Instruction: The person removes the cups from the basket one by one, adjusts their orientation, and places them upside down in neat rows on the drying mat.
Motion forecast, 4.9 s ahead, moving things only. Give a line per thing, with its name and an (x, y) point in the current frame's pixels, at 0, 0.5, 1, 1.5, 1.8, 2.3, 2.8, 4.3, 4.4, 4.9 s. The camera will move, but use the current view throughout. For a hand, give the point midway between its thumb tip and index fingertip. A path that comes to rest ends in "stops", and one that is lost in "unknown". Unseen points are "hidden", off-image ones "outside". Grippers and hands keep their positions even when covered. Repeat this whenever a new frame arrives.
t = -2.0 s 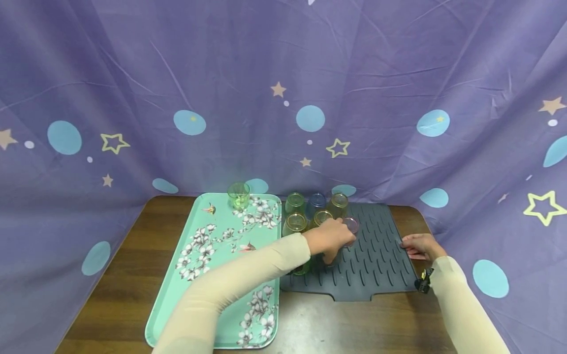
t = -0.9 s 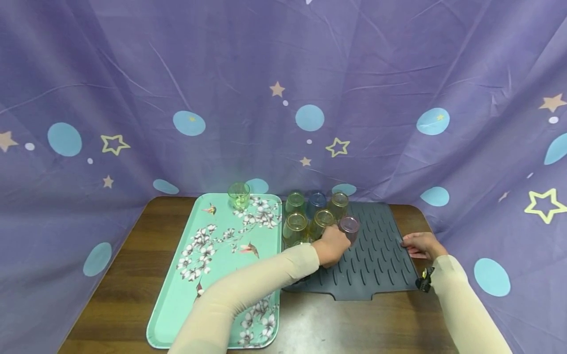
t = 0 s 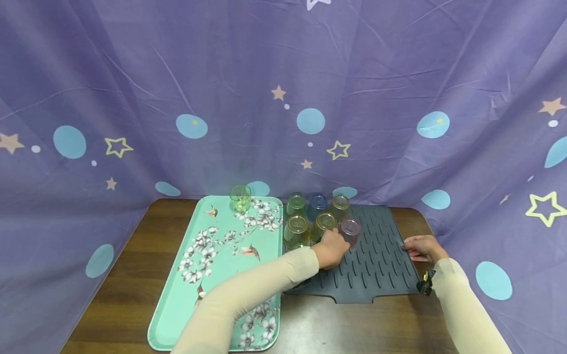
left hand: (332, 255) (333, 252) (327, 210) (257, 165) (234, 172) (228, 188) (231, 195) (234, 196) stops

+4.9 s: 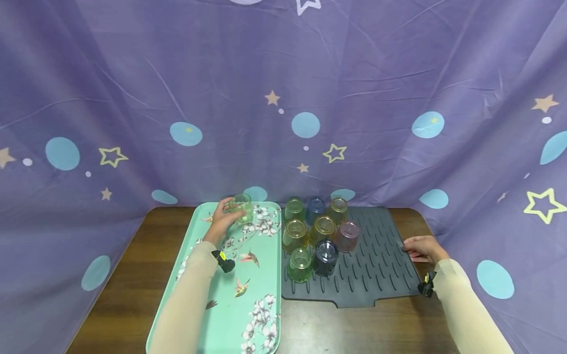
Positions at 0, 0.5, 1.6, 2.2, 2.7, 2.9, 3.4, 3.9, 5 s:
light green glass cup: (242, 208) (244, 205) (255, 201) (304, 199) (351, 217) (361, 226) (368, 246) (361, 260) hidden
left hand: (233, 204) (231, 200) (245, 194) (302, 194) (345, 218) (354, 227) (363, 248) (363, 252) (362, 263)

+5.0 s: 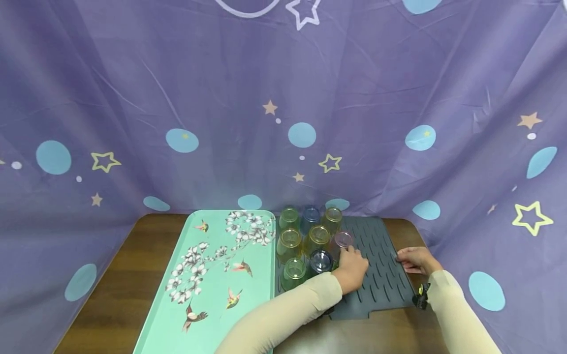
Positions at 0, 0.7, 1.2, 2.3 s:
left hand: (356, 272) (355, 272) (354, 271) (282, 199)
right hand: (390, 258) (391, 259) (390, 259) (402, 229)

